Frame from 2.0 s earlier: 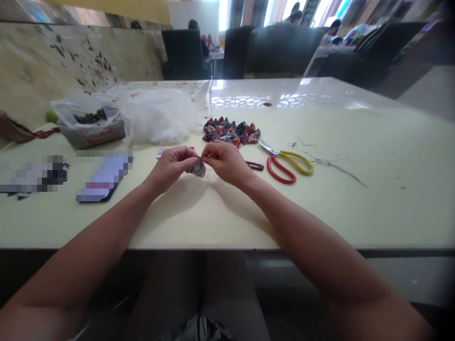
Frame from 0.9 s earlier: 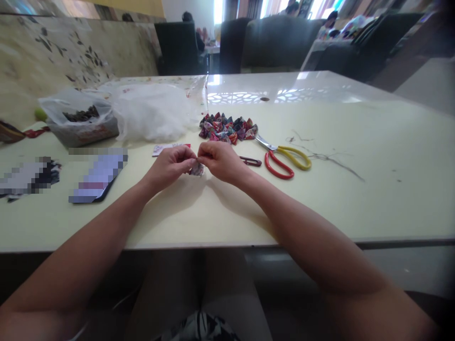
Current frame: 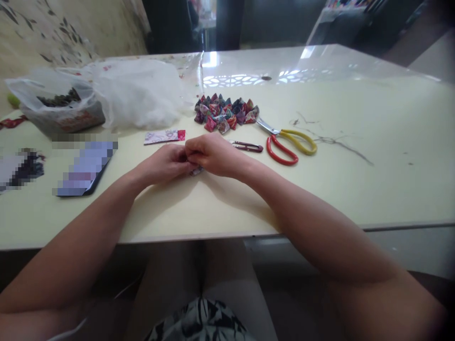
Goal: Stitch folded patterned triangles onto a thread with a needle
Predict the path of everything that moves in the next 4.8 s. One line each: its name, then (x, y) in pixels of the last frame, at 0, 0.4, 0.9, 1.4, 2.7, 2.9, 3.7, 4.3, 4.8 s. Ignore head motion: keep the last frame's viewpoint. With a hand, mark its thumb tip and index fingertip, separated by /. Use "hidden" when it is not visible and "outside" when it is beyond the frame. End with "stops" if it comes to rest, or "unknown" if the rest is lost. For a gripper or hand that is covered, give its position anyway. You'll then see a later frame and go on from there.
patterned fabric triangle pouch: (197, 170) (193, 163) (193, 157) (195, 154) (188, 146) (189, 146) (188, 147) stops
left hand: (196, 167)/(192, 171) (200, 159)/(195, 161) (199, 150)/(191, 153) (196, 151)/(190, 152) (186, 138)/(182, 140) (187, 139)/(183, 140) (187, 141)/(185, 142) (189, 139)/(183, 140) (191, 138)/(186, 140)
right hand: (195, 158)/(197, 164) (196, 149)/(198, 154) (190, 144)/(195, 146) (198, 134)/(206, 133) (191, 137)/(196, 142) stops

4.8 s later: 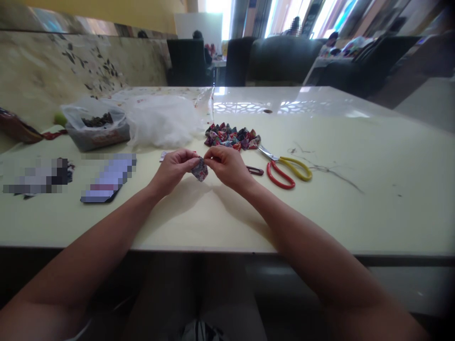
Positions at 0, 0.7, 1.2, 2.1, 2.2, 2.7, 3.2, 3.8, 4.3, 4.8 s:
left hand: (204, 160)/(198, 161) (200, 159)/(197, 159) (204, 162)/(203, 164) (200, 160)/(196, 161) (200, 160)/(196, 161) (200, 161)/(196, 161) (201, 161)/(197, 162) (201, 161)/(196, 161) (204, 167)/(200, 167) (207, 170)/(203, 169)

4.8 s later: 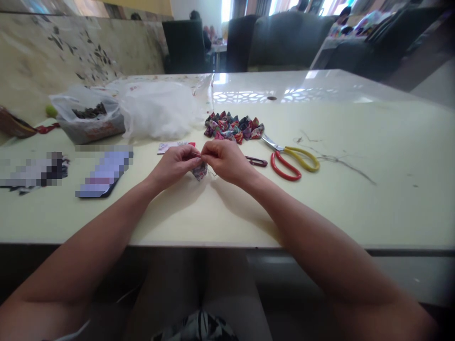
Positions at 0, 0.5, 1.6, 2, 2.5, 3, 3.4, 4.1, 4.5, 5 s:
patterned fabric triangle pouch: (200, 170) (200, 171) (200, 173) (192, 163) (195, 164) (195, 161) stops
needle with thread: (200, 156) (201, 157) (200, 159) (205, 153) (212, 144) (204, 150) stops
left hand: (207, 161)/(203, 161) (205, 162)/(203, 162) (208, 164)/(203, 164) (196, 157)/(193, 157) (197, 157)/(192, 157) (197, 152)/(194, 153) stops
right hand: (205, 157)/(204, 164) (206, 157)/(205, 164) (205, 160)/(207, 165) (207, 152)/(210, 156) (211, 140)/(217, 143) (207, 149)/(207, 154) stops

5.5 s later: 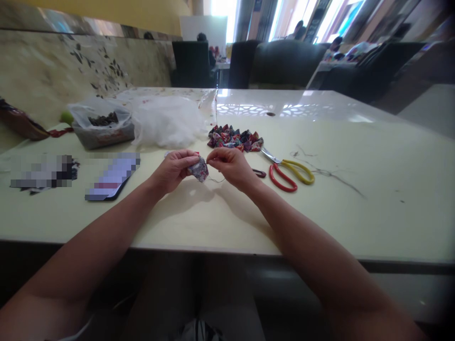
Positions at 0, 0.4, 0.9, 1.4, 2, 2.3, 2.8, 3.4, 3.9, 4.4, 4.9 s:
patterned fabric triangle pouch: (200, 170) (200, 171) (200, 170) (199, 170) (201, 173) (201, 171) (202, 172) (205, 178) (203, 181) (204, 181) (206, 188)
left hand: (203, 160)/(199, 160) (204, 160)/(201, 164) (203, 159)/(200, 160) (201, 158)/(200, 159) (204, 162)/(199, 164) (205, 161)/(201, 163) (206, 161)/(201, 164) (211, 169)/(205, 169) (213, 171)/(203, 173) (210, 173)/(203, 174) (211, 180)/(202, 182)

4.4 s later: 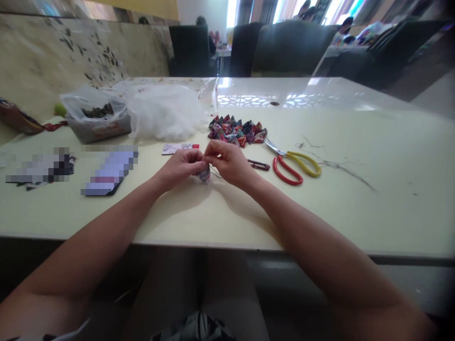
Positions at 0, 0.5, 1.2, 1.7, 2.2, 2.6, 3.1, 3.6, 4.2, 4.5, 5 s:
patterned fabric triangle pouch: (204, 174) (207, 182) (206, 181) (198, 163) (195, 158) (195, 160) (200, 161) (200, 163) (200, 166) (203, 178) (203, 179)
needle with thread: (204, 157) (200, 157) (215, 144) (229, 136) (245, 130) (260, 123) (210, 154) (211, 157) (219, 148) (215, 152) (210, 162)
left hand: (211, 166)/(204, 167) (212, 174)/(203, 176) (210, 171)/(205, 174) (199, 157)/(195, 159) (194, 152)/(190, 152) (194, 152)/(190, 152) (200, 152)/(194, 153) (205, 154)/(197, 157) (204, 156)/(199, 161) (209, 169)/(204, 172) (209, 169)/(205, 173)
right hand: (208, 159)/(210, 161) (204, 158)/(208, 162) (209, 137)/(219, 143) (231, 121)/(239, 131) (249, 118)/(253, 127) (260, 117)/(262, 122) (206, 155)/(210, 156) (202, 160)/(213, 163) (219, 148)/(222, 154) (215, 153)/(218, 159) (212, 161)/(211, 166)

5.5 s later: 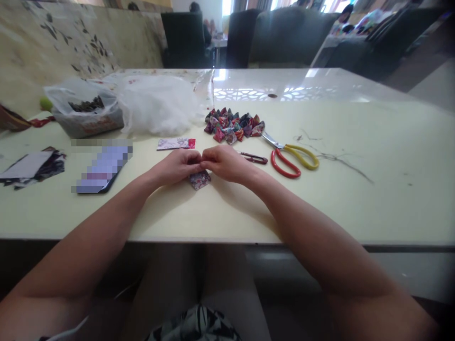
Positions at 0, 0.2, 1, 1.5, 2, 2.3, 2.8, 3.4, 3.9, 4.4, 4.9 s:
patterned fabric triangle pouch: (200, 178) (200, 179) (201, 183) (201, 171) (199, 163) (198, 161) (201, 162) (206, 167) (191, 148) (192, 146) (191, 144)
needle with thread: (201, 162) (202, 161) (207, 157) (210, 155) (213, 146) (213, 142) (216, 138) (211, 136) (209, 141) (199, 152) (201, 151)
left hand: (208, 169)/(199, 170) (210, 170)/(200, 170) (210, 174)/(205, 171) (203, 159)/(197, 162) (199, 151)/(193, 155) (198, 149)/(192, 153) (201, 152)/(194, 156) (203, 155)/(199, 159) (188, 139)/(184, 140) stops
right hand: (204, 164)/(210, 170) (203, 166)/(209, 172) (200, 169)/(201, 175) (212, 154)/(212, 159) (212, 147)/(214, 150) (213, 143)/(216, 144) (215, 135)/(219, 139) (211, 127)/(215, 135) (206, 140)/(212, 143) (196, 159)/(198, 159) (198, 153)/(205, 153)

